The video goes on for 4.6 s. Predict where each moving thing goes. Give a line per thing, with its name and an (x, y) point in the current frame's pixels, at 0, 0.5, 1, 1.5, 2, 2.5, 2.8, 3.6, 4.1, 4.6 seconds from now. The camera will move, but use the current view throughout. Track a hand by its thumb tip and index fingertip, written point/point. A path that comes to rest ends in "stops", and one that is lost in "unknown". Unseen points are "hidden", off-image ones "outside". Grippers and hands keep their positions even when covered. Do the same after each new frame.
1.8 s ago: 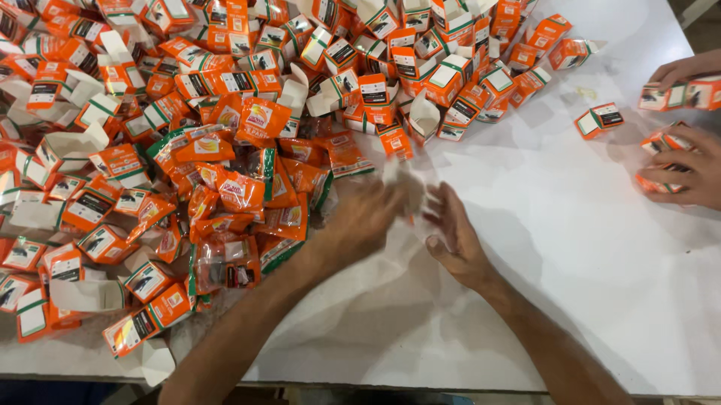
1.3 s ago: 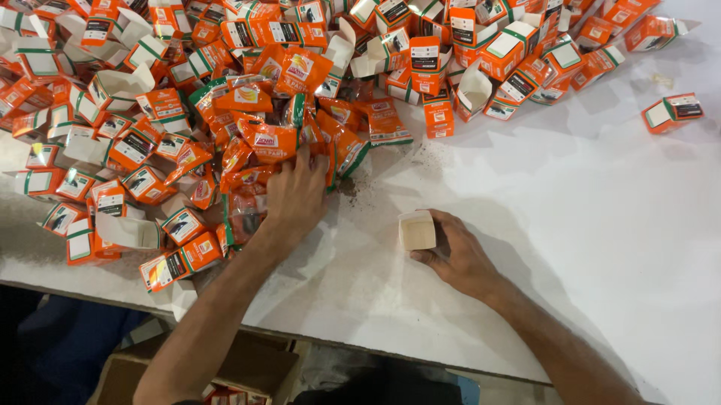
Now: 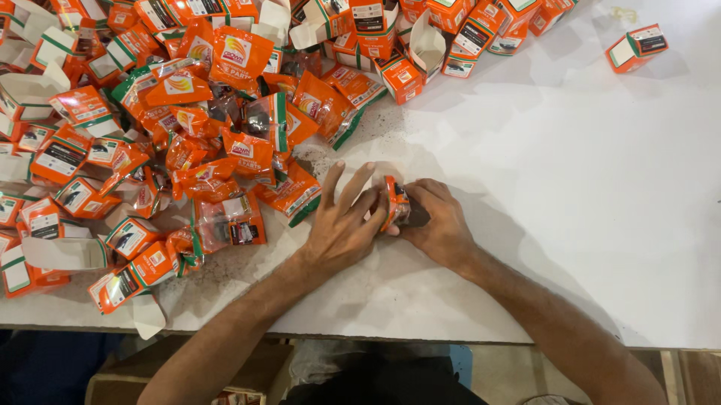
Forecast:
small orange carton: (397, 210) (390, 197) (387, 202) (393, 206) (399, 210) (624, 149) stops
small orange carton: (321, 25) (321, 25) (321, 25) (321, 25) (321, 25) (383, 80) (394, 208) (400, 212) (387, 195) (383, 201)
orange plastic parts packet: (291, 191) (291, 191) (291, 191) (291, 191) (291, 191) (291, 191) (291, 191) (392, 207) (385, 194) (382, 204)
left hand: (395, 226)/(385, 200) (395, 198)/(387, 193) (385, 186)/(386, 189) (395, 223)/(399, 199) (382, 229)/(385, 220) (366, 112)/(376, 93) (304, 225)/(349, 193) (385, 225)/(394, 203) (388, 192)/(370, 163) (364, 200)/(375, 197)
right hand: (395, 230)/(401, 191) (391, 229)/(409, 179) (393, 224)/(392, 194) (397, 222)/(419, 189) (396, 229)/(407, 177) (413, 195)/(454, 135) (393, 233)/(393, 182) (393, 230)/(397, 194) (395, 232)/(409, 175) (395, 229)/(389, 197)

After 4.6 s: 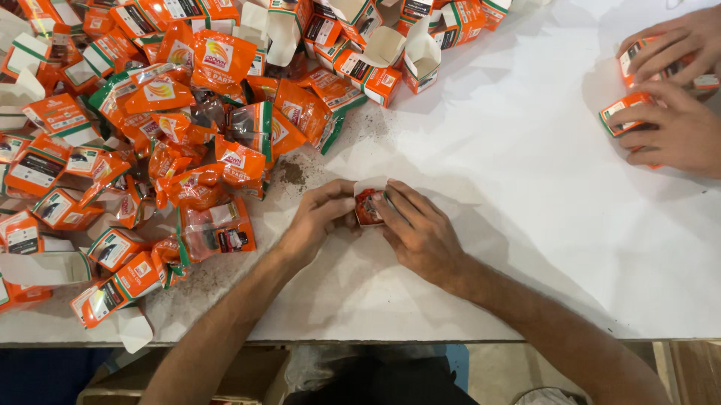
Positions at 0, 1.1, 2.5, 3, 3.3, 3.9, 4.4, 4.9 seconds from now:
small orange carton: (371, 204) (382, 209) (517, 77) stops
small orange carton: (381, 58) (381, 58) (403, 174) (396, 191) (394, 191) (396, 184) (388, 182) (385, 188)
orange plastic parts packet: (332, 90) (332, 90) (350, 81) (391, 181) (387, 186) (382, 180) (380, 177) hidden
left hand: (352, 202)/(364, 199) (371, 235)/(373, 225) (353, 94)/(358, 66) (388, 191)/(397, 176) (382, 204)/(399, 179) (387, 178)/(366, 144) (382, 180)/(378, 163) (379, 185)/(386, 169)
right hand: (385, 231)/(377, 199) (380, 231)/(389, 194) (396, 197)/(409, 155) (393, 215)/(399, 176) (395, 210)/(399, 173) (395, 205)/(400, 170) (393, 208)/(393, 177) (388, 212)/(393, 188)

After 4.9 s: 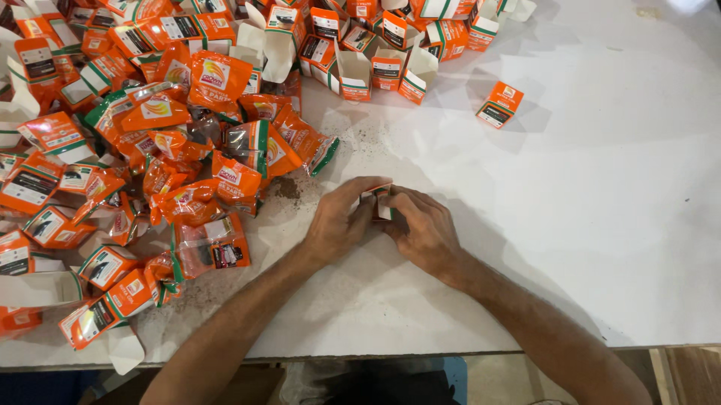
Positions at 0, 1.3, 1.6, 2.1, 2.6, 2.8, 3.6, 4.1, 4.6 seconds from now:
small orange carton: (380, 202) (478, 115) stops
small orange carton: (354, 74) (392, 145) (391, 195) (388, 193) (385, 197) (389, 196) (382, 194) (388, 194) (389, 193)
orange plastic parts packet: (306, 142) (306, 142) (315, 141) (353, 156) (389, 199) (390, 192) (380, 198) hidden hidden
left hand: (373, 200)/(380, 184) (374, 166)/(385, 155) (310, 167)/(331, 133) (358, 171)/(339, 141) (392, 214)/(387, 186) (390, 191)/(386, 182) (374, 186)/(375, 188) (379, 213)/(389, 198) (375, 221)/(386, 195)
right hand: (383, 227)/(388, 202) (400, 202)/(445, 136) (381, 220)/(400, 169) (383, 219)/(396, 182) (393, 222)/(394, 181) (396, 219)/(397, 179) (388, 220)/(387, 193) (386, 217)/(408, 181) (394, 215)/(388, 164)

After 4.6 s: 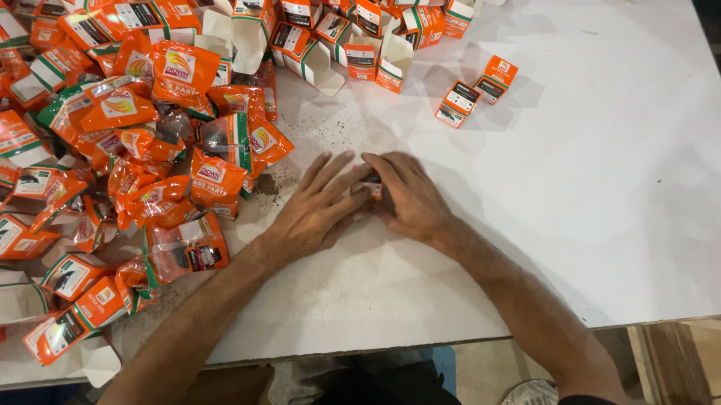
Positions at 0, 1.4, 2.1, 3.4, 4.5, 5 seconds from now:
small orange carton: (371, 187) (497, 103) stops
small orange carton: (393, 62) (376, 183) (388, 195) (368, 184) (372, 189) (450, 87)
small orange carton: hidden (357, 57) (357, 57) (357, 57) (357, 57) (379, 128)
orange plastic parts packet: (267, 141) (316, 180) (372, 180) (366, 188) hidden hidden
orange plastic parts packet: (226, 138) (279, 154) (294, 163) stops
left hand: (357, 215)/(368, 188) (313, 197)/(319, 174) (355, 212)/(353, 210) (359, 173)/(359, 174) (363, 213)/(364, 201) (363, 134)/(374, 109)
right hand: (377, 208)/(368, 157) (372, 210)/(377, 173) (373, 213)/(375, 175) (372, 210)/(373, 177) (370, 210)/(383, 168) (387, 176)/(429, 116)

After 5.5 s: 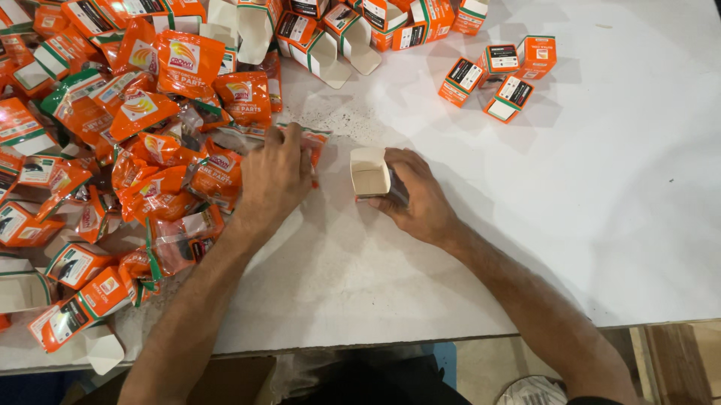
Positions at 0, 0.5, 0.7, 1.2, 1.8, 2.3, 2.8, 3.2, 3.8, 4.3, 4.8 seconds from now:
small orange carton: (371, 177) (385, 186) (382, 182) (366, 180) (363, 174) (364, 176) (365, 178) (368, 179) (463, 41) stops
small orange carton: (309, 45) (309, 45) (309, 45) (309, 45) (309, 45) (309, 45) (309, 45) (309, 45) (388, 134) (377, 167) (370, 169)
orange plastic parts packet: (304, 152) (387, 175) (379, 169) (369, 176) (360, 173) (362, 181) hidden hidden hidden hidden hidden
orange plastic parts packet: (244, 99) (244, 99) (244, 99) (244, 99) (244, 99) (244, 99) (244, 99) (244, 99) (244, 99) (272, 118) (364, 177)
left hand: (311, 150)/(297, 136) (373, 197)/(373, 173) (384, 192)/(372, 169) (362, 175)/(359, 163) (357, 168)/(358, 164) (364, 168)/(359, 168) (367, 192)/(369, 176) (356, 209)/(371, 188) (396, 162)/(393, 137) (294, 133)/(295, 108) (358, 196)/(364, 167)
right hand: (371, 204)/(380, 159) (375, 205)/(377, 170) (379, 204)/(378, 168) (374, 203)/(375, 169) (373, 202)/(368, 160) (374, 200)/(375, 172) (377, 201)/(393, 172) (367, 207)/(370, 149) (391, 195)/(411, 121) (374, 192)/(381, 154) (374, 200)/(375, 167)

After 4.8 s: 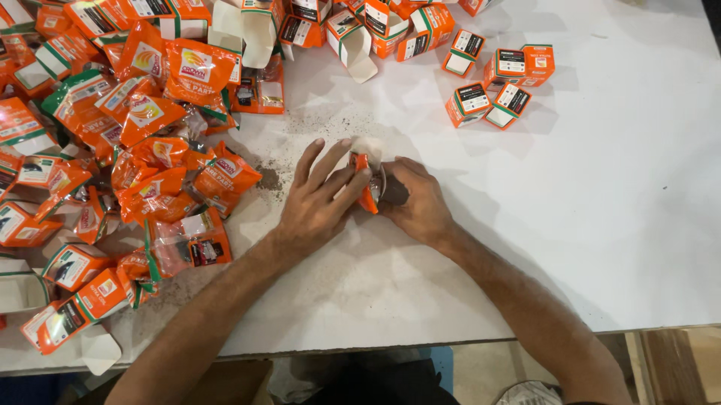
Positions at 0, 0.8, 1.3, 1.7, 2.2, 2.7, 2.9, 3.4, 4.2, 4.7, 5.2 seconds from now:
small orange carton: (370, 174) (360, 178) (365, 182) (363, 181) (435, 113) (450, 79) stops
small orange carton: (349, 42) (349, 42) (349, 42) (349, 42) (349, 42) (380, 163) (374, 175) (367, 186) stops
orange plastic parts packet: (226, 178) (226, 178) (226, 178) (226, 178) (226, 178) (226, 178) (226, 178) (287, 167) (362, 189) stops
left hand: (357, 200)/(364, 172) (359, 173)/(359, 165) (360, 183)/(369, 162) (365, 199)/(365, 183) (356, 151)/(356, 129) (357, 160)/(367, 139) (308, 186)/(314, 158) (284, 192)/(294, 164) (354, 204)/(367, 186) (364, 170)/(356, 173) (352, 174)/(353, 177)
right hand: (373, 205)/(374, 172) (373, 203)/(368, 165) (372, 203)/(377, 179) (370, 203)/(390, 172) (421, 140)/(442, 91) (386, 189)/(411, 125) (377, 202)/(386, 157) (367, 209)/(376, 171) (366, 217)/(372, 177) (367, 211)/(383, 164) (372, 210)/(368, 177)

